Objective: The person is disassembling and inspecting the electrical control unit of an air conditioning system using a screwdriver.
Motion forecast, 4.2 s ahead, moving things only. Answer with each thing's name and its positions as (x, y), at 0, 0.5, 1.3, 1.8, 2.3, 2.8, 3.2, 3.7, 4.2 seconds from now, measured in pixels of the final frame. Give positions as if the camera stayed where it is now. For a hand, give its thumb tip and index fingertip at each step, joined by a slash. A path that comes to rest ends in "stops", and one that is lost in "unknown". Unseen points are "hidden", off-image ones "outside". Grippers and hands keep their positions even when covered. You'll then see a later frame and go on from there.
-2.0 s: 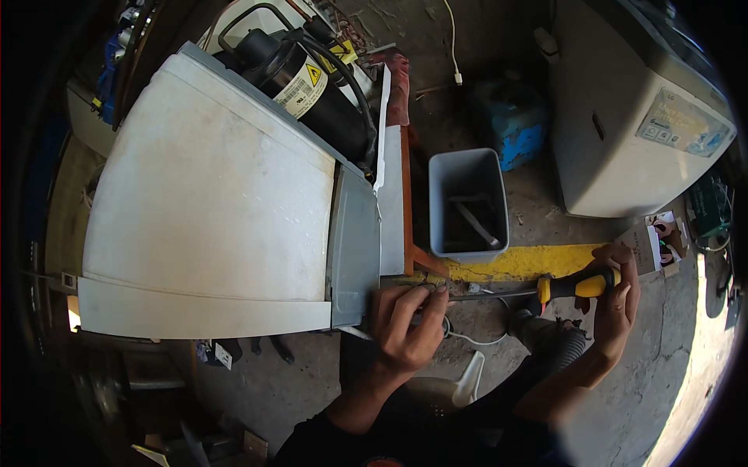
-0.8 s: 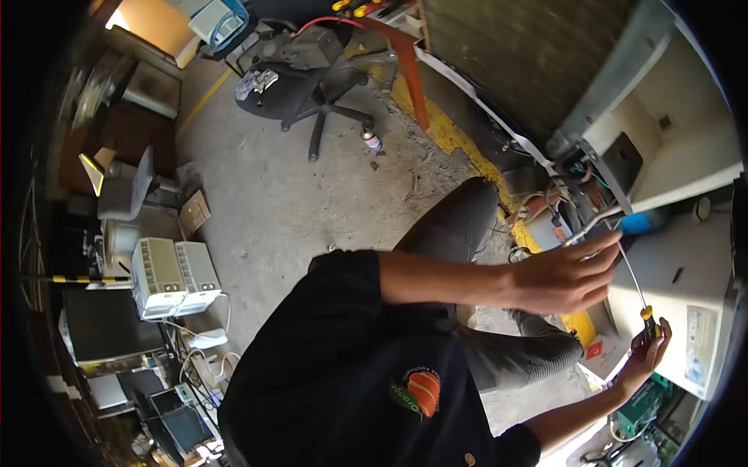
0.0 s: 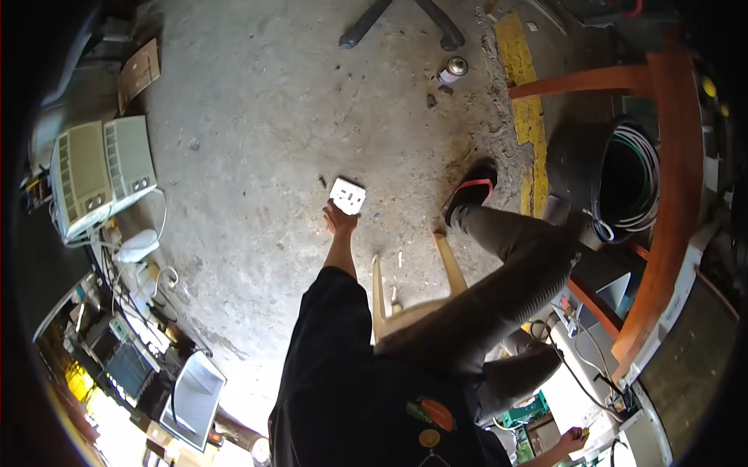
long screwdriver with yellow and black handle: (583, 433) hidden hidden (562, 437) (566, 431) (569, 413) (569, 410) (564, 410) (563, 429)
white plastic control faceplate: (347, 196) (359, 219) (368, 212) (364, 214) (380, 81) outside outside outside outside
left hand: (355, 217)/(329, 205) (352, 210)/(323, 195) (375, 213)/(347, 204) (366, 213)/(348, 202) (357, 77)/(358, 78) (442, 125)/(430, 105) (489, 222)/(484, 223) outside outside
right hand: (601, 425)/(599, 418) (577, 415)/(572, 407) (563, 449)/(556, 441) outside (576, 429)/(570, 421) (570, 426)/(569, 415) (564, 430)/(560, 420) (561, 426)/(559, 417) (562, 442)/(561, 433)

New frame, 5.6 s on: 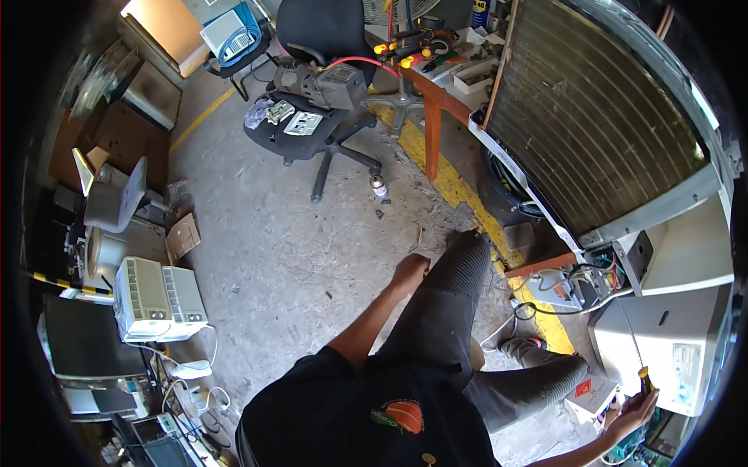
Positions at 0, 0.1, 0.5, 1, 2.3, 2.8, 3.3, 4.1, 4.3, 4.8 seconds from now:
long screwdriver with yellow and black handle: (644, 372) (643, 368) (635, 369) (628, 359) (626, 353) (624, 356) (622, 361) (630, 359) (626, 362) (635, 361)
left hand: (429, 260)/(432, 266) (438, 254)/(439, 259) (571, 348)/(573, 343) (602, 308)/(613, 306) (593, 278)/(594, 277) (592, 279)/(593, 276) (586, 275)/(588, 277) (590, 276)/(591, 278) (591, 275)/(593, 275) (601, 281)/(600, 276)
right hand: (652, 396)/(645, 392) (652, 392)/(647, 388) (639, 389)/(648, 371) (635, 374)/(640, 362) (628, 366)/(635, 351) (623, 380)/(623, 363) (622, 383)/(616, 375) (627, 374)/(639, 361) (624, 377)/(636, 360) (636, 369)/(647, 354)

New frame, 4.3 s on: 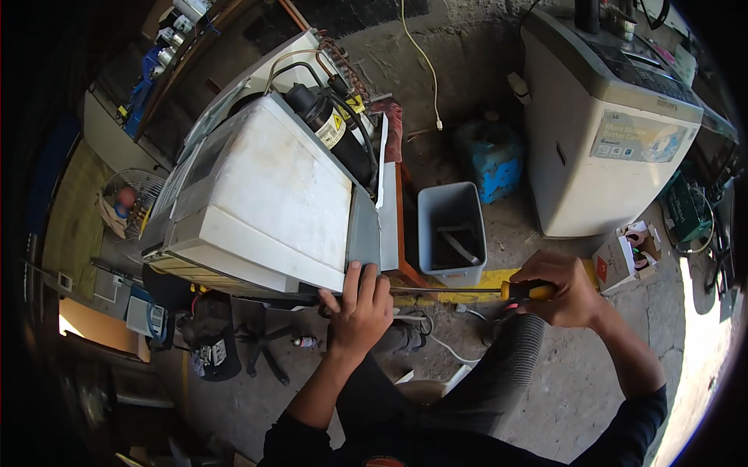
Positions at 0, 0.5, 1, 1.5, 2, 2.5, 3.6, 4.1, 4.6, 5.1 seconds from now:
long screwdriver with yellow and black handle: (504, 291) (509, 279) (519, 270) (520, 269) (519, 257) (522, 266) (517, 285) (507, 268) (522, 265) (495, 226)
left hand: (376, 287)/(376, 286) (388, 280)/(382, 278) (396, 276)/(390, 274) (396, 278)/(391, 268) (396, 278)/(390, 264) (398, 278)/(393, 263) (397, 274)/(393, 266) (388, 279)/(388, 277) (386, 283)/(386, 286) (386, 280)/(383, 283)
right hand: (525, 298)/(514, 274) (526, 279)/(512, 258) (539, 275)/(522, 258) (543, 277)/(529, 269) (534, 271)/(528, 259) (549, 274)/(540, 266) (540, 307)/(537, 287) (538, 263)/(534, 261) (549, 271)/(550, 254) (532, 222)/(542, 213)

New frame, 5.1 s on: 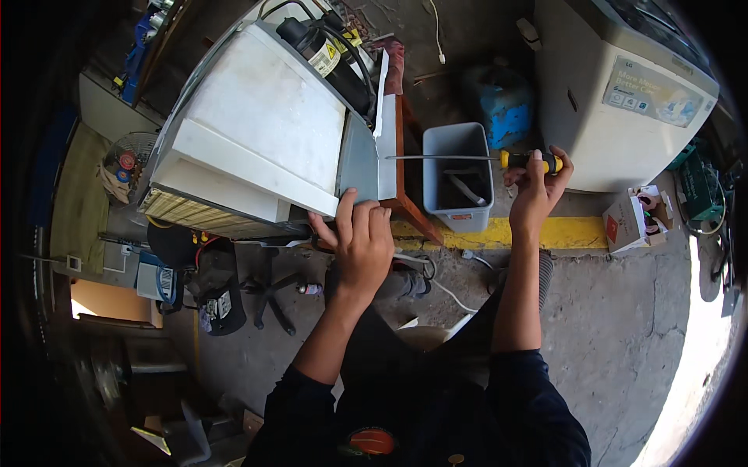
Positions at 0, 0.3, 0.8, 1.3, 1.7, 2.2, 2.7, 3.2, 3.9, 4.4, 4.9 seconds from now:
long screwdriver with yellow and black handle: (503, 159) (501, 157) (497, 158) (500, 147) (500, 153) (504, 151) (502, 143) stops
left hand: (385, 210)/(382, 214) (388, 211)/(383, 215) (390, 210)/(384, 215) (393, 211)/(387, 216) (395, 211)/(389, 216) (397, 214)/(391, 218) (411, 251)/(403, 251) (448, 148)/(459, 152) (436, 139)/(449, 145) (430, 139)/(448, 143) (426, 139)/(444, 145)
right hand: (542, 156)/(553, 150) (536, 152)/(546, 146) (532, 154)/(542, 148) (537, 130)/(540, 140) (540, 133)/(533, 148) (569, 133)/(556, 134) (549, 126)/(541, 131) (543, 139)/(538, 125) (546, 143)/(542, 142) (548, 145)/(538, 132) (560, 142)/(556, 120)

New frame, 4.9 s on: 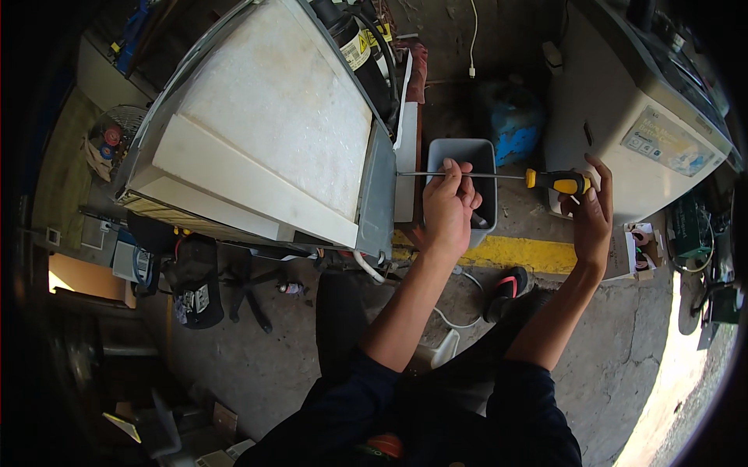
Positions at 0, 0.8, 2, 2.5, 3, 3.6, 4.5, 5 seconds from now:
long screwdriver with yellow and black handle: (528, 179) (530, 178) (529, 180) (533, 180) (535, 179) (533, 181) (539, 301) (593, 343)
left hand: (451, 159)/(470, 169) (443, 161)/(462, 167) (406, 177)/(414, 157) (407, 176)/(413, 164) (408, 176)/(419, 167) (410, 178)/(423, 166) (475, 228)/(487, 230) (377, 303)/(383, 322)
right hand: (587, 186)/(584, 161) (565, 187)/(569, 165) (563, 186)/(568, 160) (573, 185)/(574, 166) (576, 179)/(576, 161) (576, 180)/(573, 164) (573, 312)/(564, 311) (637, 342)/(630, 336)

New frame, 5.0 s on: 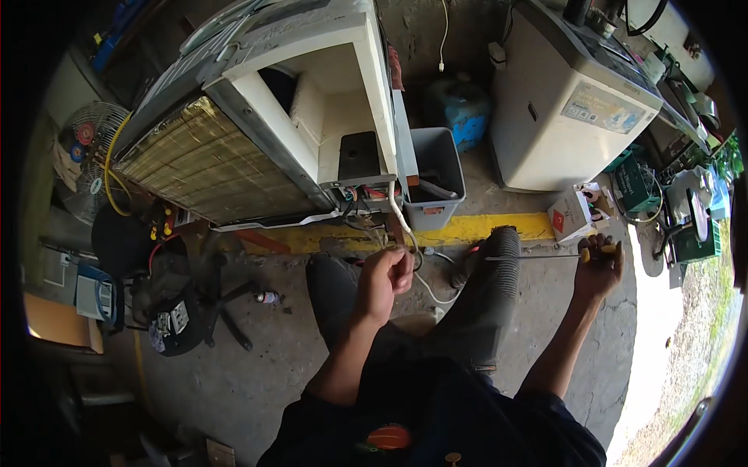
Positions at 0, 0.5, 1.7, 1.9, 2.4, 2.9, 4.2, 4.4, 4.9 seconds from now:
long screwdriver with yellow and black handle: (579, 256) (435, 229) (433, 228) (445, 245) (437, 282) (398, 270) (519, 247) stops
gray metal cover plate: (399, 149) (408, 148) (434, 151) (447, 176) (410, 317) (240, 362) (172, 316) stops
left hand: (397, 251)/(405, 269) (329, 309)/(333, 319) (319, 305)/(325, 313) (321, 303)/(327, 312) (392, 334)/(410, 350) (264, 378)/(268, 386) (187, 299)/(192, 298) (212, 296)/(214, 296) (200, 187)/(204, 186)
right hand: (613, 243)/(606, 241) (413, 181)/(414, 196) (435, 192)/(434, 184) (448, 215)/(444, 205) (407, 312)/(403, 296) (379, 287)/(368, 266) (506, 253)/(508, 250) stops

